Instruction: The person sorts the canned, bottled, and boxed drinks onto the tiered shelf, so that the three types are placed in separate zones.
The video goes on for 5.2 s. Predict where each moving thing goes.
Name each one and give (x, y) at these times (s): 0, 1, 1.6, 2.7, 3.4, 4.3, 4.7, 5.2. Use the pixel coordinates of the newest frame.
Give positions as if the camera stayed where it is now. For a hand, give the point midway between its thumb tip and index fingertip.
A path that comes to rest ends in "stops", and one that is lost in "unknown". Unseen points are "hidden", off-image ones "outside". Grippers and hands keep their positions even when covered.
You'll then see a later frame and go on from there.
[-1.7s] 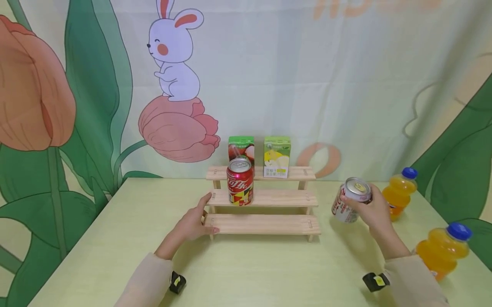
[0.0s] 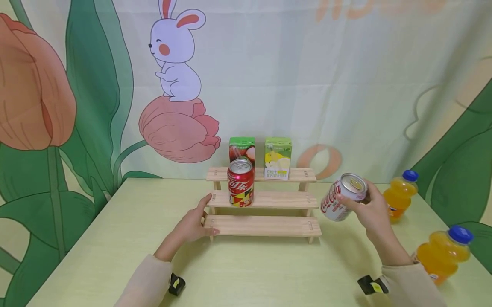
silver Coca-Cola can: (343, 197) (333, 196) (323, 194) (303, 187) (294, 186) (285, 184) stops
right hand: (339, 183) (330, 182) (319, 181) (302, 177) (292, 175) (281, 173) stops

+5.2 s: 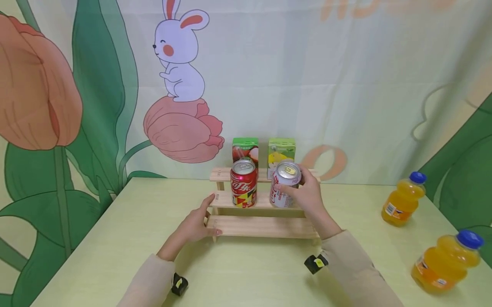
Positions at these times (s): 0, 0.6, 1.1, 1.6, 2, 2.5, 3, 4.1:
right hand: (281, 173) (281, 174) (283, 175) (290, 183) (299, 191) (310, 199) (325, 206) (345, 217)

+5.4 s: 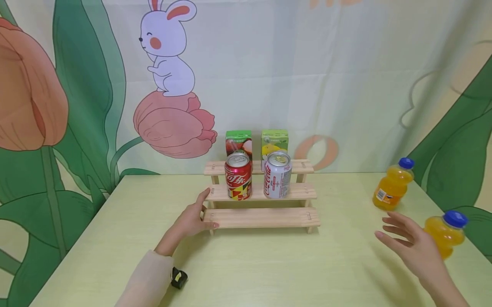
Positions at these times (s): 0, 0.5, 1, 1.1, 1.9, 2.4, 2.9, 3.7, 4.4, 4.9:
orange drink bottle with blue cap: (441, 235) (441, 235) (441, 235) (441, 235) (441, 235) (441, 235) (441, 235) (434, 241) (425, 237) (430, 236)
right hand: (370, 215) (383, 217) (393, 220) (395, 221) (412, 223) (424, 221) (444, 222) (433, 221) (407, 215) (412, 211)

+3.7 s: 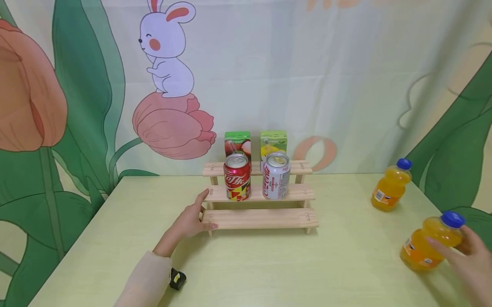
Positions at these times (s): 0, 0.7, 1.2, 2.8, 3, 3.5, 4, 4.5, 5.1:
orange drink bottle with blue cap: (431, 241) (423, 237) (427, 236) (393, 232) (389, 231) (380, 228) (370, 227) (366, 223) (354, 220)
right hand: (431, 221) (405, 215) (410, 212) (376, 213) (372, 213) (363, 212) (354, 211) (347, 207) (335, 205)

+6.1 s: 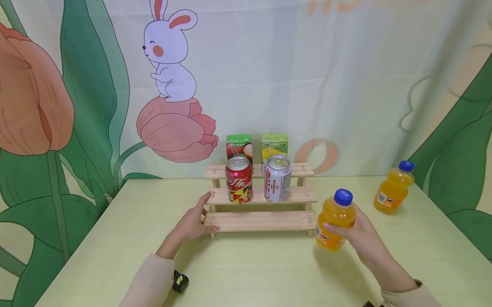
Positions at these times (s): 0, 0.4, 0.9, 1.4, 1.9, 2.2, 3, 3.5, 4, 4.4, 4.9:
orange drink bottle with blue cap: (335, 221) (328, 218) (320, 215) (313, 212) (302, 209) (292, 208) (267, 208) (253, 208) (242, 211) (238, 211) (238, 208)
right hand: (321, 207) (314, 206) (307, 203) (301, 200) (290, 199) (282, 198) (260, 197) (247, 198) (236, 199) stops

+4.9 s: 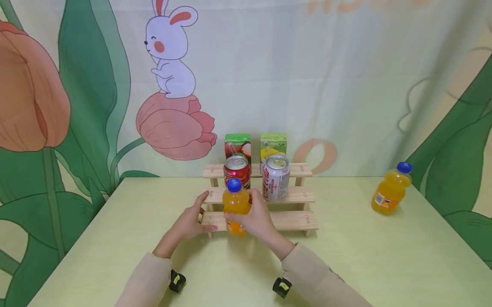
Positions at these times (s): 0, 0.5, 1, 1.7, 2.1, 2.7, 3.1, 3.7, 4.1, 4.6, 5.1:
right hand: (235, 199) (237, 197) (237, 197) (236, 196) (236, 196) (236, 197) (236, 196) (236, 198) (243, 203) (255, 209) (266, 212)

